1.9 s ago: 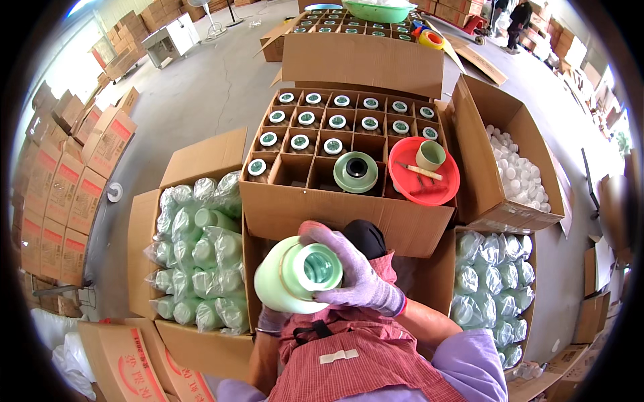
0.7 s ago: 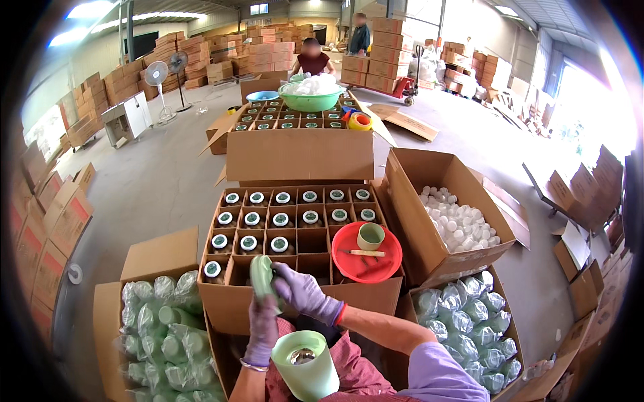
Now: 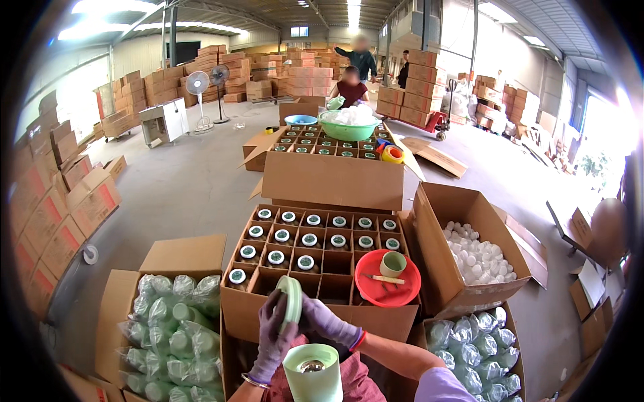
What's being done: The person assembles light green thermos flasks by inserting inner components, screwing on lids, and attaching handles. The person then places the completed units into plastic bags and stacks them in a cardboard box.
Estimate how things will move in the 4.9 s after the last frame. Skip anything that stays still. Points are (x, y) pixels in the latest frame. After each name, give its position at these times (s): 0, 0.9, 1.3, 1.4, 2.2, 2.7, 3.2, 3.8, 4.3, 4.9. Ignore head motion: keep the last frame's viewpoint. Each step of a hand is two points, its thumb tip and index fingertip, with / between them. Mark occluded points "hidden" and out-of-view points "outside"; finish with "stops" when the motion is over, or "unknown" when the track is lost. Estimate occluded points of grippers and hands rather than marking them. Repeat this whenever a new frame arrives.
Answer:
light green thermos flask body: (313, 376) (319, 382) (320, 383) (331, 390) (318, 357) (325, 345) (322, 350) (284, 360) (283, 351) (301, 360)
green thermos base cap with black center: (289, 304) (315, 354) (326, 365) (354, 375) (354, 345) (368, 341) (352, 335) (310, 344) (306, 332) (332, 342)
red-handled pronged tool: (387, 292) (387, 292) (387, 292) (387, 292) (387, 292) (387, 292) (387, 292) (387, 292) (387, 283) (340, 330)
left hand: (297, 322)/(285, 297) (316, 376)/(323, 357) (306, 367)/(306, 353) (314, 376)/(312, 366) (289, 343)/(297, 335) (309, 344)/(317, 336) (291, 340)/(295, 334) (241, 346)/(245, 342) (257, 342)/(261, 336) (267, 352)/(269, 346)
right hand: (293, 301)/(283, 296) (318, 341)/(314, 331) (331, 365)/(317, 347) (359, 379)/(358, 357) (361, 343)/(344, 319) (356, 321)/(346, 317) (346, 340)/(338, 315) (398, 271)/(401, 271) (385, 292)/(385, 292) (329, 344)/(331, 335)

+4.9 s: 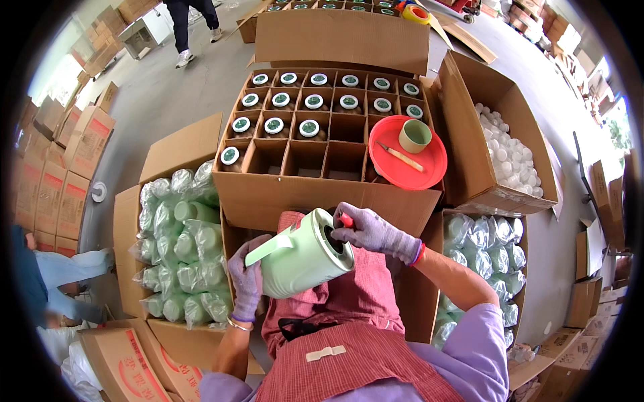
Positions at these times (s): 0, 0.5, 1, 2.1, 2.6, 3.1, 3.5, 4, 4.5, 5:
light green thermos flask body: (300, 257) (318, 278) (267, 224) (269, 221) (281, 210) (273, 203) (288, 204) (280, 209) (327, 275) (313, 282)
green thermos base cap with black center: (333, 239) (320, 246) hidden hidden hidden hidden hidden hidden hidden hidden
light green cup lid: (415, 136) (415, 136) (415, 136) (415, 136) (415, 136) (397, 132) (357, 200) (326, 206) (313, 228) (289, 247)
red-handled pronged tool: (344, 221) (414, 170) (409, 173) (409, 173) (409, 173) (409, 173) (409, 173) hidden hidden hidden
white thermos stopper: hidden hidden hidden (335, 213) (346, 195) (329, 177) hidden hidden hidden hidden
left hand: (261, 250)/(264, 241) (293, 278)/(300, 264) (259, 257)/(261, 256) (282, 263)/(281, 259) (290, 248)/(289, 243) (271, 240)/(277, 236) (287, 251)/(287, 241) (277, 243)/(287, 230) (286, 286)/(297, 273) (178, 224)/(162, 222)
right hand: (332, 237)/(336, 225) (404, 170)/(408, 162) (484, 166)/(486, 163) (339, 209)/(332, 180) (347, 190)/(344, 166) (393, 155)/(403, 142) (350, 209)/(350, 178) (336, 225)/(327, 187) (330, 234)/(312, 209) (326, 205)/(325, 203)

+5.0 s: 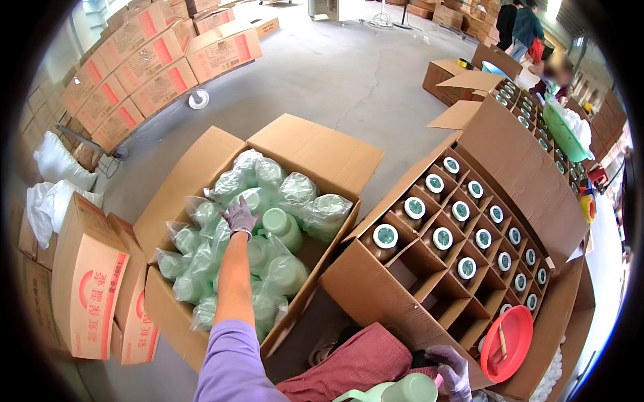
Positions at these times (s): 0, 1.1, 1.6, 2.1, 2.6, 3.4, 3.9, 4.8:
light green thermos flask body: (386, 396) (386, 396) (386, 396) (386, 396) (353, 399) (275, 271) (302, 228) (306, 254)
light green cup lid: (413, 390) (413, 390) (413, 390) (413, 390) (385, 386) (208, 286) hidden hidden
clear plastic bag: (238, 209) (239, 180) (325, 165) (393, 288) (361, 385) (268, 274) (301, 228) (307, 254)
light green thermos flask body: (288, 234) (288, 234) (288, 234) (288, 234) (288, 234) (288, 234) (288, 234) (274, 205)
light green cup lid: (276, 221) (276, 221) (276, 221) (276, 221) (276, 221) (276, 221) (276, 221) (280, 166)
left hand: (255, 215)/(240, 198) (224, 171)/(229, 173) (209, 133)/(252, 106) (346, 302)/(357, 292) outside (264, 307)/(270, 297) (312, 264)/(309, 258) (240, 205)/(242, 187)
right hand: (440, 368)/(431, 351) (407, 344)/(406, 327) (354, 234)/(369, 226) (413, 335)/(428, 330) outside (331, 272)/(332, 259) (297, 255)/(295, 230) (366, 323)/(381, 292)

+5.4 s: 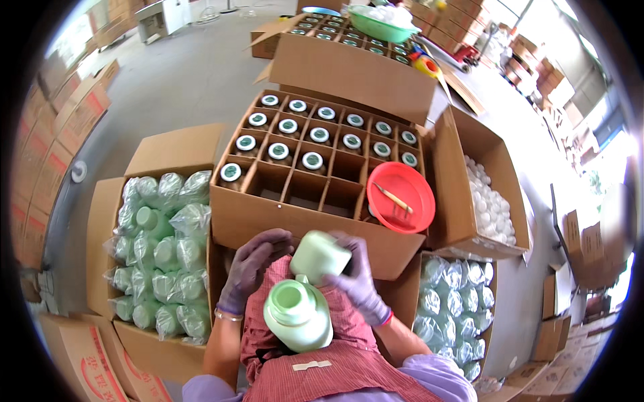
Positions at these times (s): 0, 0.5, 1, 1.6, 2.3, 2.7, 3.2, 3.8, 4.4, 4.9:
light green thermos flask body: (299, 317) (305, 319) (281, 265) (264, 255) (263, 259) (264, 257) (241, 242) (305, 304) (298, 302) (296, 297)
light green cup lid: (320, 257) (400, 188) (406, 189) stops
wooden-handled knife: (394, 199) (394, 199) (379, 212) (310, 287) (307, 333) (292, 338) (366, 200) (377, 202) stops
green thermos base cap with black center: hidden hidden hidden hidden hidden hidden hidden (305, 275) (296, 274) (268, 214)
left hand: (271, 244)/(289, 237) (300, 298)/(288, 270) (291, 293)/(278, 244) (298, 290)/(296, 268) (288, 309)/(272, 281) (277, 297)/(263, 276) (218, 271)/(184, 245) (268, 269)/(280, 261) (263, 295)/(275, 259) (242, 228)/(275, 220)
right hand: (321, 276)/(338, 242) (385, 193)/(387, 186) (375, 208)/(375, 196) (325, 298)/(326, 293) (290, 314)/(276, 328) (283, 304)/(274, 313) (366, 207)/(370, 200) (304, 305)/(302, 290) (328, 301)/(321, 259) (286, 249)/(286, 209)

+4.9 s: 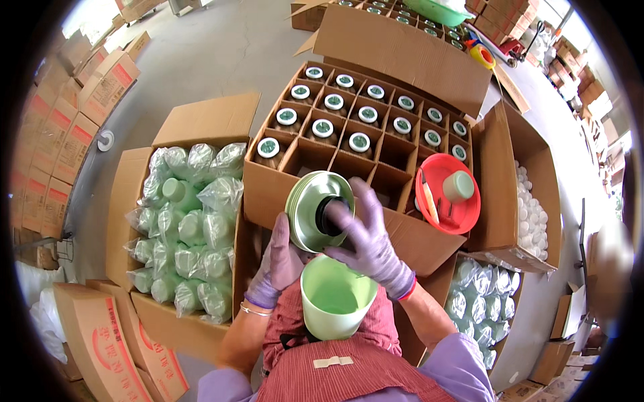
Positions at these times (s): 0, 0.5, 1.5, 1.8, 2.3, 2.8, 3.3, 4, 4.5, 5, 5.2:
light green thermos flask body: (336, 299) (330, 291) (341, 310) (341, 310) (288, 313) (290, 306) (293, 283) (343, 298) (346, 309) (344, 318) (353, 320)
green thermos base cap with black center: (322, 212) (358, 183) (367, 185) (367, 185) (367, 185) (367, 185) (367, 185) (370, 184) (364, 239) (343, 288) (359, 290)
silver glass liner with white cap: (359, 144) (359, 144) (329, 210) (307, 245) (310, 314) (296, 299) (337, 274) (342, 279) (348, 291) hidden hidden
left hand: (284, 218)/(322, 209) (338, 260)/(345, 228) (287, 191)/(322, 181) (277, 233)/(291, 206) (269, 320)/(259, 298) (277, 314)/(273, 293) (269, 292)/(269, 276) (349, 257)/(345, 246) (355, 277)/(368, 238) (332, 309)/(343, 277) (357, 308)/(354, 278)
right hand: (332, 244)/(338, 201) (355, 177)/(369, 167) (344, 291)/(348, 221) (379, 308)/(375, 265) (336, 345)/(311, 284) (308, 336)/(300, 280) (335, 311)/(347, 255) (365, 191)/(353, 170) (364, 234)/(350, 232) (333, 264)/(327, 251) (349, 273)/(333, 261)

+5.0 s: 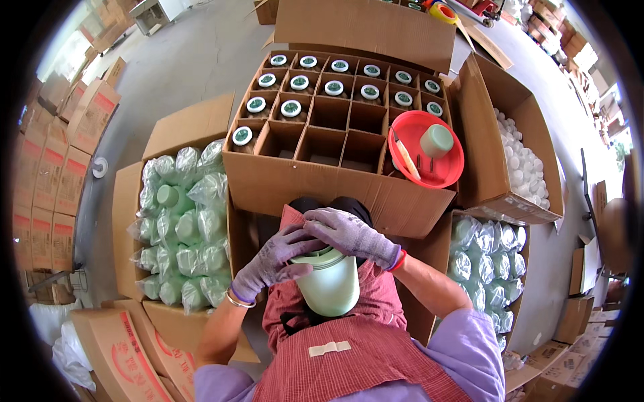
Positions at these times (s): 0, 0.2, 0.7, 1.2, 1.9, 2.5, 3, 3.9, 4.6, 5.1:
red-handled pronged tool: (426, 171) (426, 171) (426, 171) (426, 171) (426, 171) (426, 171) (426, 171) (426, 171) (424, 169) (441, 151)
light green thermos flask body: (327, 281) (337, 283) (359, 295) (357, 294) (348, 294) (336, 278) (339, 247) (346, 240) (298, 237) (300, 236)
green thermos base cap with black center: (322, 251) (338, 251) (403, 284) (398, 281) (383, 281) (372, 264) (390, 242) (393, 236) (323, 219) (325, 222)
left hand: (314, 274)/(324, 243) (341, 272)/(336, 242) (336, 268)/(337, 266) (332, 283)/(341, 274) (329, 266)/(339, 273) (317, 257)/(326, 250) (307, 229)/(316, 223) (314, 227)/(323, 218) (250, 226)/(255, 215) (262, 215)/(268, 219)
right hand: (313, 231)/(308, 221) (331, 238)/(315, 229) (400, 276)/(399, 260) (399, 280)/(389, 250) (381, 301)/(377, 246) (368, 286)/(361, 231) (388, 217)/(380, 193) (390, 198)/(373, 184) (424, 173)/(425, 165) (438, 161)/(444, 160)

